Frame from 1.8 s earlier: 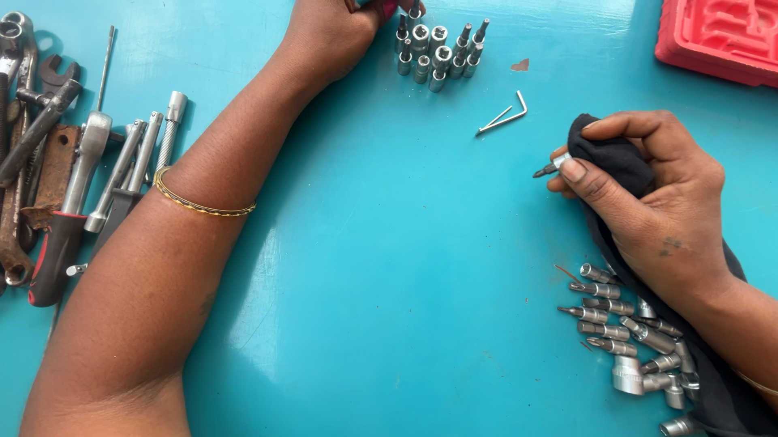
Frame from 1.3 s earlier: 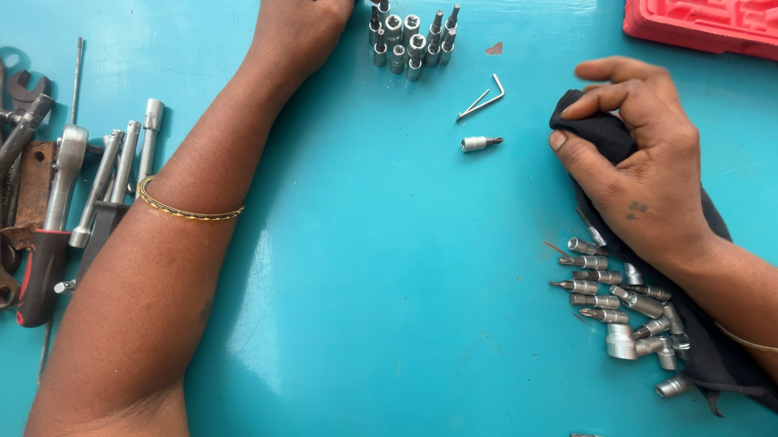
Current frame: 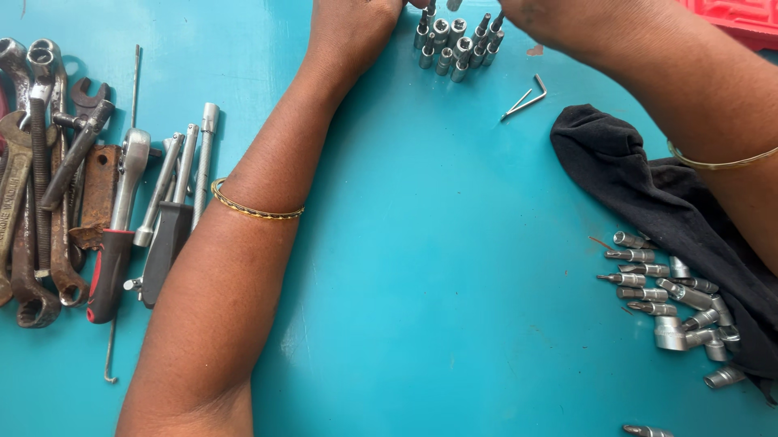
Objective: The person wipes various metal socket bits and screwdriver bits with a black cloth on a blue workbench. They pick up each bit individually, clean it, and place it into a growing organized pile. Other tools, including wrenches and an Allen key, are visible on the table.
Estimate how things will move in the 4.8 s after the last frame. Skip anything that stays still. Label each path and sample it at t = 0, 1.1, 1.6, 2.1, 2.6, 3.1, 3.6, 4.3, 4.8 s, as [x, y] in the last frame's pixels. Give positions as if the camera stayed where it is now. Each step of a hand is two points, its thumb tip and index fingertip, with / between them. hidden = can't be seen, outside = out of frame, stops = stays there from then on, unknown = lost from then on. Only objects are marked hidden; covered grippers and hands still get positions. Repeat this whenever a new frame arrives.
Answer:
black cloth: [663, 212] [732, 220] outside outside [752, 210] [760, 218] [777, 198] [743, 197] [730, 224]
large silver socket: [669, 334] [669, 334] hidden hidden hidden [585, 203] hidden hidden hidden
bunch of socket bits: [666, 295] [666, 295] [666, 295] [602, 221] [605, 181] [618, 187] [634, 188] [625, 216] [628, 210]
left hand: outside/[410, 2] outside/[348, 5] [658, 286]/[683, 266] [681, 305]/[719, 282] [635, 254]/[663, 217] [620, 242]/[620, 148] [627, 178]/[616, 93] [631, 108]/[614, 63] [659, 132]/[644, 99]

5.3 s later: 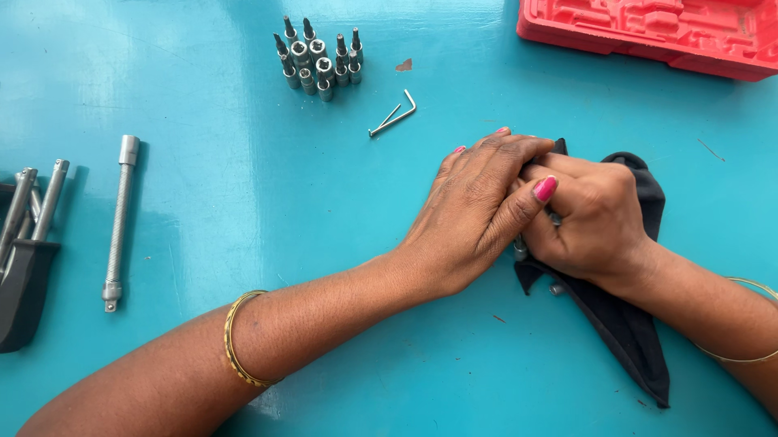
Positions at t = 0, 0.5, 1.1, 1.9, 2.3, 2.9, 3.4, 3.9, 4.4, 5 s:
black cloth: [614, 297] [606, 293] [605, 296] [590, 276] [591, 276] [580, 281] [574, 278] [588, 282] [597, 291] [601, 284]
large silver socket: hidden [573, 162] [543, 203] hidden hidden [358, 29] [285, 66] [297, 76] [282, 89] [282, 89]
long socket adapter: hidden hidden hidden [517, 183] [516, 186] [516, 198] [508, 202] [522, 200] [522, 194] [505, 187]
bunch of socket bits: [532, 237] [551, 221] [546, 232] [486, 241] stops
left hand: [544, 189]/[544, 143] [551, 209]/[546, 136] [545, 220]/[559, 168] [458, 149]/[470, 144] [436, 226]/[448, 187] [363, 52]/[361, 43] [290, 89]/[289, 64] [303, 72]/[296, 59] [511, 224]/[509, 182] [498, 201]/[492, 184]
right hand: [512, 188]/[520, 191] [599, 126]/[557, 159] [592, 162]/[554, 190] [582, 142]/[562, 135] [550, 166]/[551, 140] [530, 187]/[529, 177] [521, 196]/[523, 182] [537, 192]/[538, 177] [548, 187]/[544, 166] [537, 196]/[536, 172]

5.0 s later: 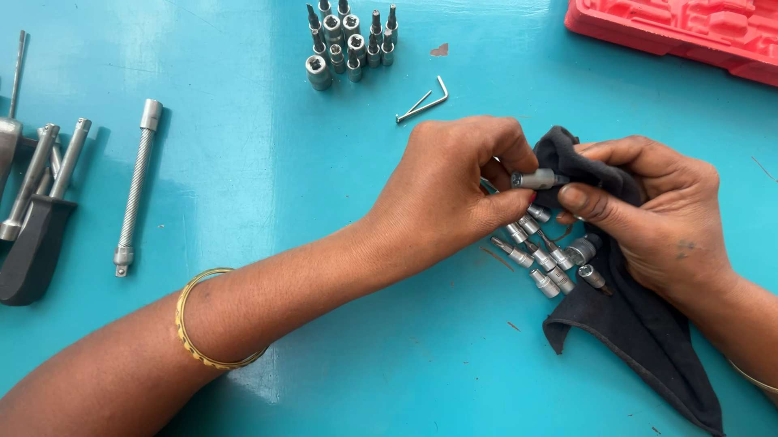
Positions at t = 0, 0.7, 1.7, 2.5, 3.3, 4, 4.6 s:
black cloth: [632, 291] [614, 281] [603, 273] [614, 276] [627, 248] [608, 275] [603, 264]
long socket adapter: [537, 180] [449, 101] hidden hidden [340, 67] stops
hex bit socket: hidden hidden hidden hidden [593, 168] [535, 166] outside
left hand: [528, 195]/[524, 176] [458, 107]/[457, 86] [323, 37]/[338, 25] unknown
right hand: [571, 194]/[572, 168] [563, 174]/[569, 159] [558, 182]/[565, 168] [566, 177]/[574, 164] [663, 129]/[581, 144] [573, 171]/[575, 153] [566, 167]/[564, 153]

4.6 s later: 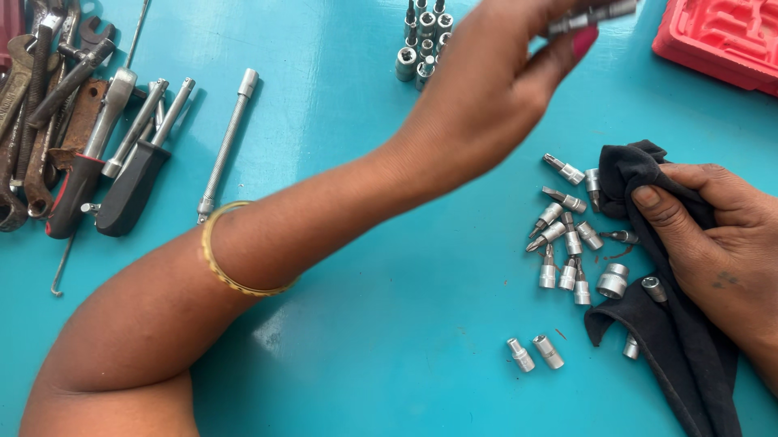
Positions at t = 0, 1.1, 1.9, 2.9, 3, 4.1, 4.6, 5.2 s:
black cloth: [669, 297] [664, 297] [676, 302] [682, 282] [666, 324] [667, 324] [671, 332] [672, 332]
hex bit socket: [593, 16] hidden [451, 82] stops
small silver socket: [520, 354] [520, 354] hidden [639, 198] hidden hidden hidden [612, 208]
left hand: [591, 34]/[609, 14] [437, 46]/[451, 36] [542, 370]/[566, 341] [635, 212]/[637, 195] [613, 196]/[629, 185] [600, 232]/[638, 165] [605, 243]/[641, 197] [607, 231]/[623, 199]
right hand: [639, 194]/[637, 179] [630, 198]/[631, 186] [636, 192]/[642, 175] [710, 210]/[713, 185] [641, 238]/[648, 205] [607, 228]/[628, 195] [631, 206]/[657, 192] [632, 221]/[647, 201]

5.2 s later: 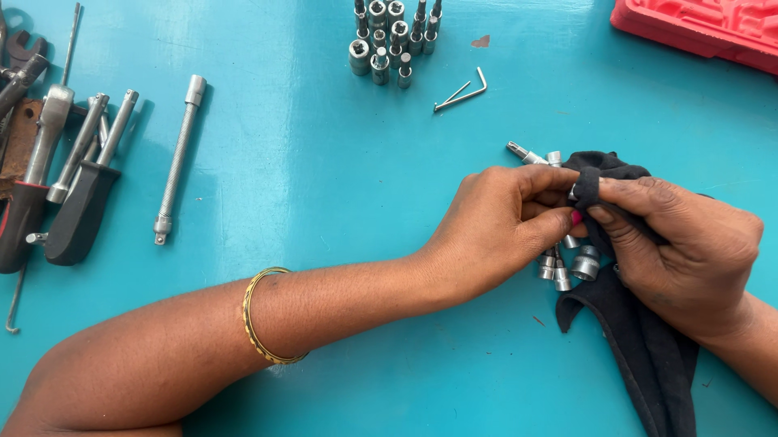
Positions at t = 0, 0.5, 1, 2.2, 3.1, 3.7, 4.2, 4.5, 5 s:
black cloth: [635, 310] [635, 310] [637, 301] [637, 303] [666, 267] [641, 281] [729, 282] [663, 269] [667, 280]
small silver socket: [574, 192] [552, 129] [516, 28] [416, 20] [423, 28] [429, 33] stops
small silver socket: hidden hidden hidden hidden hidden hidden [579, 85] [576, 113] [591, 89]
left hand: [570, 215]/[583, 181] [571, 221]/[568, 207] [531, 38]/[511, 29] [425, 37]/[426, 28] [568, 121]/[570, 106] [608, 221]/[611, 183] [591, 121]/[566, 79] [581, 140]/[569, 94] [588, 122]/[591, 61]
right hand: [593, 203]/[607, 183] [587, 216]/[611, 196] [601, 190]/[617, 182] [603, 192]/[617, 181] [697, 149]/[668, 143] [659, 213]/[623, 153] [743, 128]/[713, 118] [636, 164]/[649, 147] [592, 97]/[612, 60]

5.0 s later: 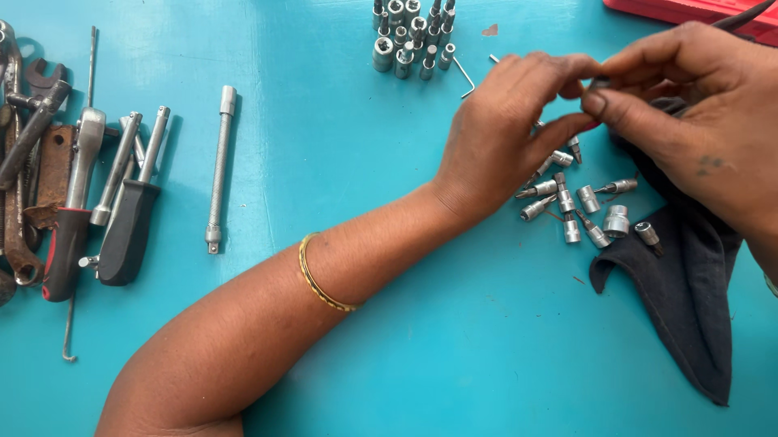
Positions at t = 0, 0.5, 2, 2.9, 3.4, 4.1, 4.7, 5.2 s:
black cloth: [678, 249] [678, 249] [678, 249] [678, 249] [678, 249] [656, 199] [641, 199] [610, 216]
small silver socket: [597, 87] [516, 56] [466, 27] [459, 28] [447, 34] stops
left hand: [597, 116]/[595, 63] outside outside outside outside [459, 130]/[466, 129] [533, 140]/[523, 136] [561, 174]/[572, 172]
right hand: [599, 94]/[612, 61] [527, 59]/[522, 31] [491, 77]/[502, 69] [457, 57]/[473, 22] [462, 59]/[475, 39] [629, 113]/[673, 63] [610, 139]/[638, 118] [594, 160]/[592, 146]

